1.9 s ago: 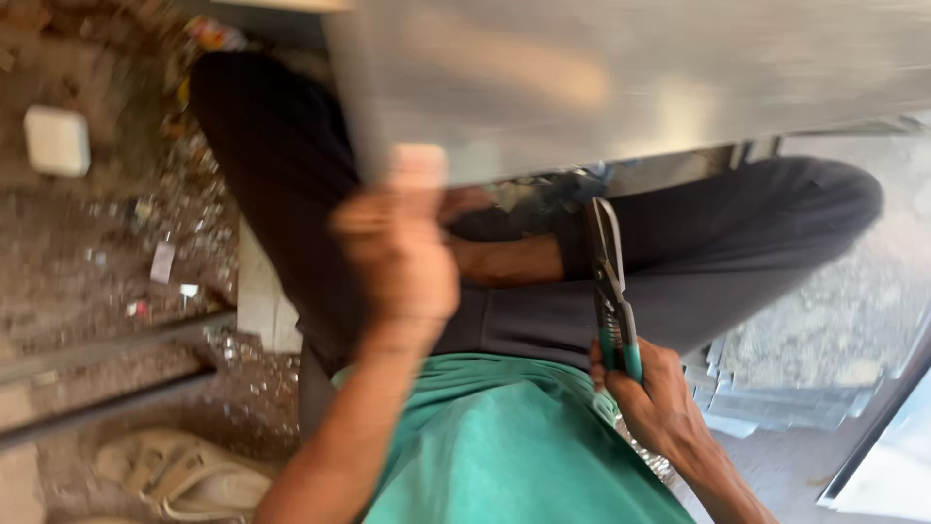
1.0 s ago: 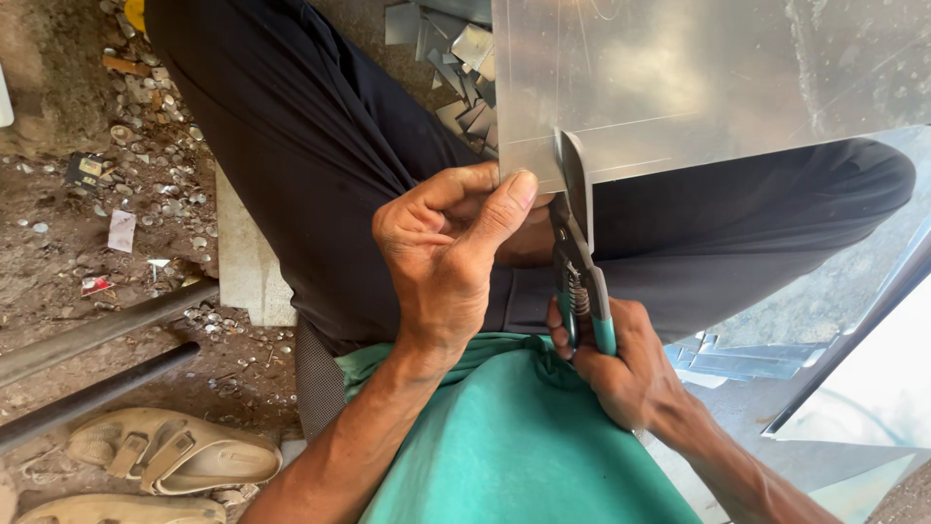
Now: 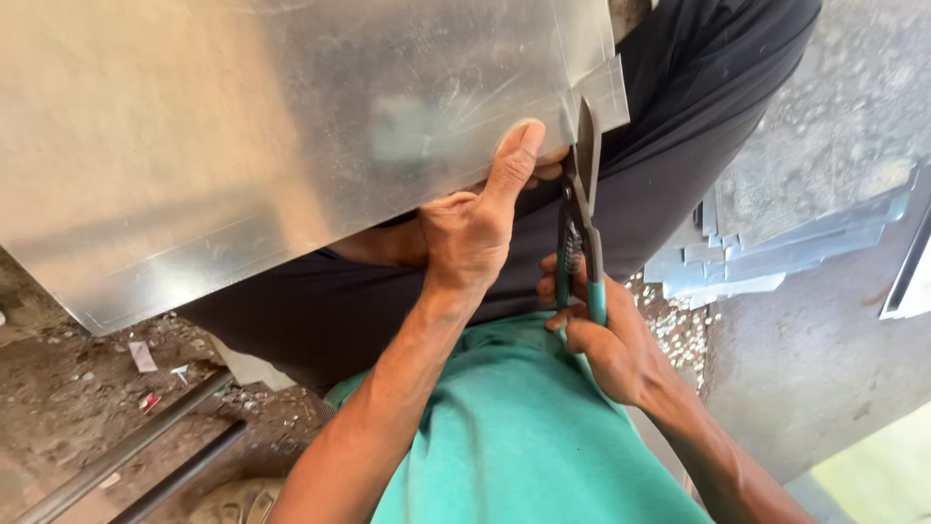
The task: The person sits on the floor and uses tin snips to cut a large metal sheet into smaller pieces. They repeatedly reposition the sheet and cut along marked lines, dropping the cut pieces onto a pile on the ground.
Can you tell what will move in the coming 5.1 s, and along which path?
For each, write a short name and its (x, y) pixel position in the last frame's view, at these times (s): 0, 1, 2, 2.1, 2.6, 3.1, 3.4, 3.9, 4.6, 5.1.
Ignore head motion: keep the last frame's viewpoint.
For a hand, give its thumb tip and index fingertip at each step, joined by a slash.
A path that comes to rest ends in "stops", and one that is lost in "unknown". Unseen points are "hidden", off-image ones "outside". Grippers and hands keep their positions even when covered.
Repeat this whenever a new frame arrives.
tin snips with teal handles: (580, 218) (602, 194) (491, 228) (497, 227) (557, 254) (600, 208) (589, 197) (593, 227) (550, 205) (577, 153)
large scribed metal sheet: (291, 124) (247, 91) (507, 20) (510, 21) (409, 66) (300, 110) (302, 113) (250, 83) (741, 69) (816, 118)
left hand: (536, 143)/(531, 124) (457, 175)/(458, 149) (367, 216)/(374, 208) (367, 223)/(373, 216) (295, 108)/(370, 175) (558, 138)/(554, 117) (557, 139)/(553, 119) (542, 122)/(532, 112) (708, 235)/(703, 225) (715, 209)/(720, 185)
right hand: (574, 331)/(547, 271) (616, 289)/(606, 287) (544, 346)/(499, 307) (544, 335)/(512, 314) (609, 347)/(567, 317) (591, 329)/(552, 266) (584, 309)/(556, 280) (612, 288)/(601, 280) (571, 303)/(559, 301) (580, 288)/(560, 293)

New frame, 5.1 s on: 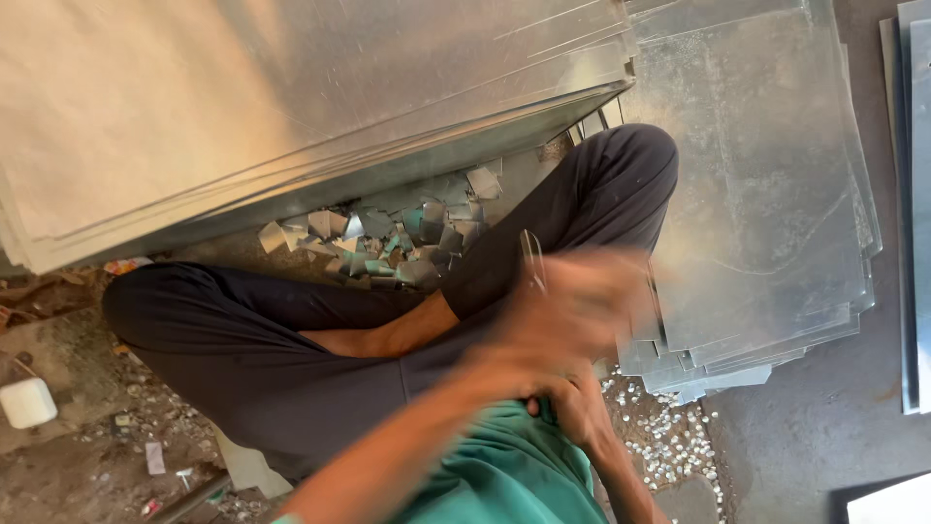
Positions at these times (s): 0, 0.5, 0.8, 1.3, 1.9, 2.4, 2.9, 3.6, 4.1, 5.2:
tin snips with teal handles: (534, 262) (513, 301) (474, 324) (411, 315) (434, 310) (533, 301) (518, 282) (526, 260) (517, 303) (441, 307)
large scribed metal sheet: (291, 87) (354, 104) (297, 168) (288, 190) (258, 205) (225, 247) (284, 228) (238, 242) (194, 259) (315, 209)
left hand: (617, 303)/(620, 285) (222, 302)/(197, 298) (238, 315)/(252, 293) (275, 313)/(283, 299) (200, 242)/(246, 272) (385, 251)/(397, 245) (454, 244)/(454, 229) (416, 215)/(426, 227) (18, 367)/(54, 363) (283, 293)/(293, 290)
right hand: (547, 380)/(530, 386) (544, 392)/(525, 374) (519, 412)/(490, 394) (453, 421)/(417, 366) (468, 392)/(464, 390) (543, 400)/(513, 348) (523, 388)/(495, 330) (572, 325)/(564, 320) (552, 366)/(542, 366) (484, 394)/(464, 386)

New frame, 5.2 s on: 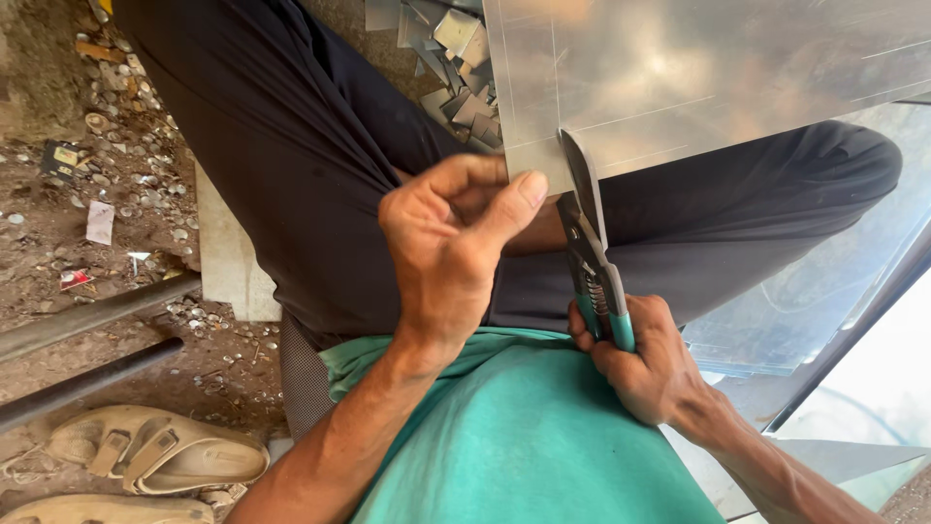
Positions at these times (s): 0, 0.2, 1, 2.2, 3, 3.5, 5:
tin snips with teal handles: (591, 245) (586, 237) (686, 267) (621, 271) (563, 229) (582, 223) (634, 263)
large scribed metal sheet: (698, 76) (691, 81) (535, 62) outside (689, 37) (700, 31) (404, 35)
left hand: (531, 161)/(526, 159) outside/(525, 82) (695, 197)/(691, 178) outside (496, 152)/(500, 147) outside/(505, 43) (655, 141)/(634, 137)
right hand: (607, 356)/(581, 337) (611, 352)/(591, 343) (652, 369)/(625, 303) (604, 352)/(598, 352) (573, 358)/(532, 290) (587, 335)/(575, 326) (649, 330)/(637, 325)

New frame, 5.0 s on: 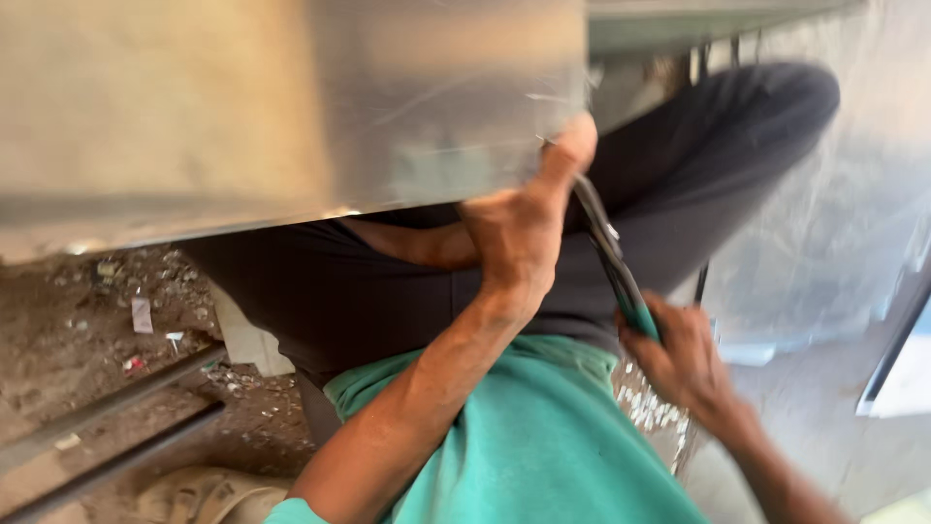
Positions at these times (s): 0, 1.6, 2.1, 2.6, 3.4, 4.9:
tin snips with teal handles: (612, 255) (613, 239) (810, 28) (681, 62) outside (564, 250)
large scribed metal sheet: (291, 109) outside outside outside outside outside
left hand: (561, 142)/(546, 140) (401, 78)/(407, 80) outside outside outside (400, 189)/(399, 171)
right hand: (639, 322)/(627, 319) (627, 346)/(606, 331) (738, 177)/(717, 194) (705, 163)/(728, 218) (744, 148)/(728, 178) (600, 362)/(543, 306)

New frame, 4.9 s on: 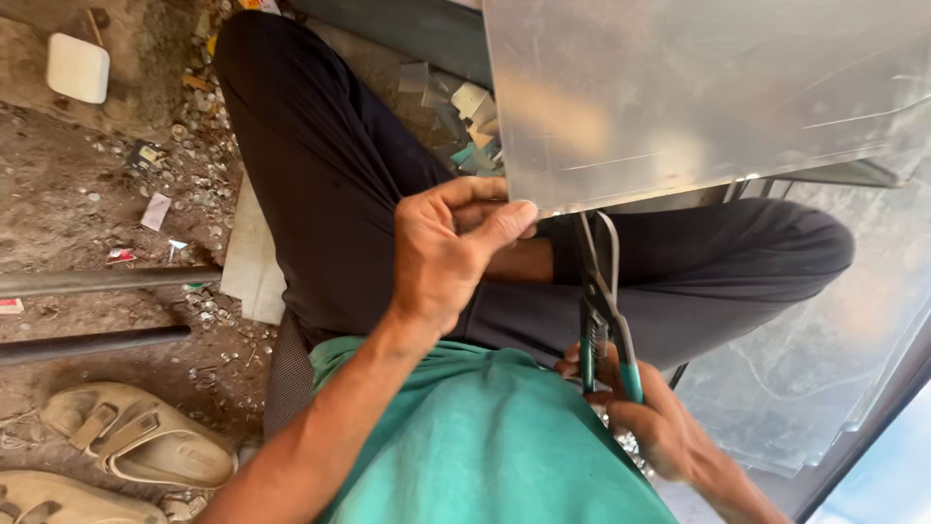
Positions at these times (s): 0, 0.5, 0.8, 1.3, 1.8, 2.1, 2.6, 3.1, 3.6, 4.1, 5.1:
tin snips with teal handles: (604, 306) (583, 276) (580, 280) (586, 280) (667, 332) (670, 309) (655, 319) (606, 332) (585, 264) (601, 305) (664, 394)
large scribed metal sheet: (698, 90) (660, 103) (642, 111) (649, 109) (536, 102) (562, 112) (567, 65) (508, 47) (895, 297) (856, 334) (856, 334)
left hand: (525, 199)/(523, 185) (524, 205)/(522, 203) (523, 210)/(519, 209) (531, 49)/(520, 139) (656, 236)/(660, 230) (672, 250)/(674, 237) (657, 218)/(656, 212) (594, 226)/(606, 216) (820, 324)/(812, 315) (701, 14)/outside (635, 345)/(613, 392)
right hand: (616, 415)/(567, 352) (607, 397)/(555, 323) (595, 387)/(565, 354) (598, 381)/(577, 365) (629, 411)/(612, 344) (640, 397)/(621, 339) (663, 380)/(662, 367) (606, 387)/(600, 382) (571, 373)/(565, 374) (577, 373)/(568, 365) (689, 374)/(671, 359)

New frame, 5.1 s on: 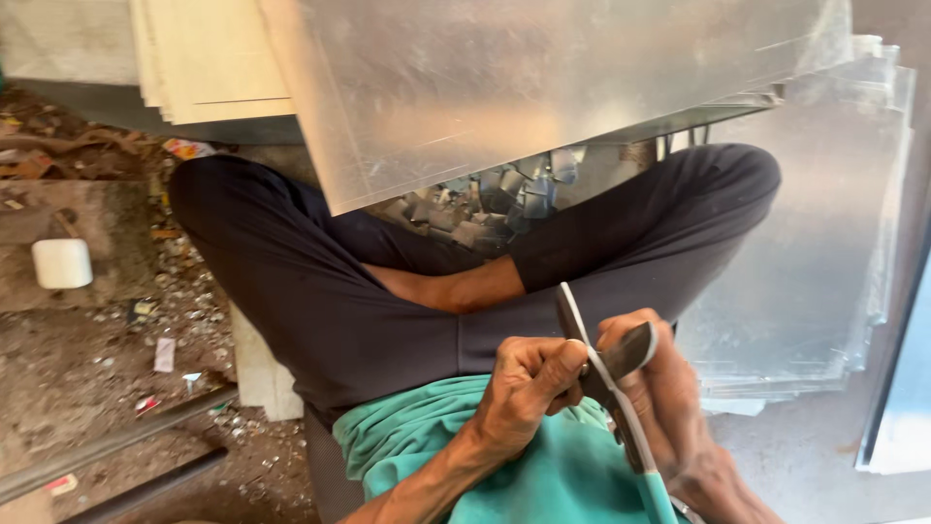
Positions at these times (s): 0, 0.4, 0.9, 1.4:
tin snips with teal handles: (611, 390) (570, 333) (562, 323) (628, 301)
large scribed metal sheet: (545, 80) (545, 80) (531, 65) (579, 63)
left hand: (567, 353)/(569, 400) (532, 303)/(576, 324) (352, 215)/(373, 210) (447, 237)/(454, 234)
right hand: (628, 364)/(611, 353) (602, 375)/(564, 341) (598, 408)/(569, 366) (603, 378)/(580, 359)

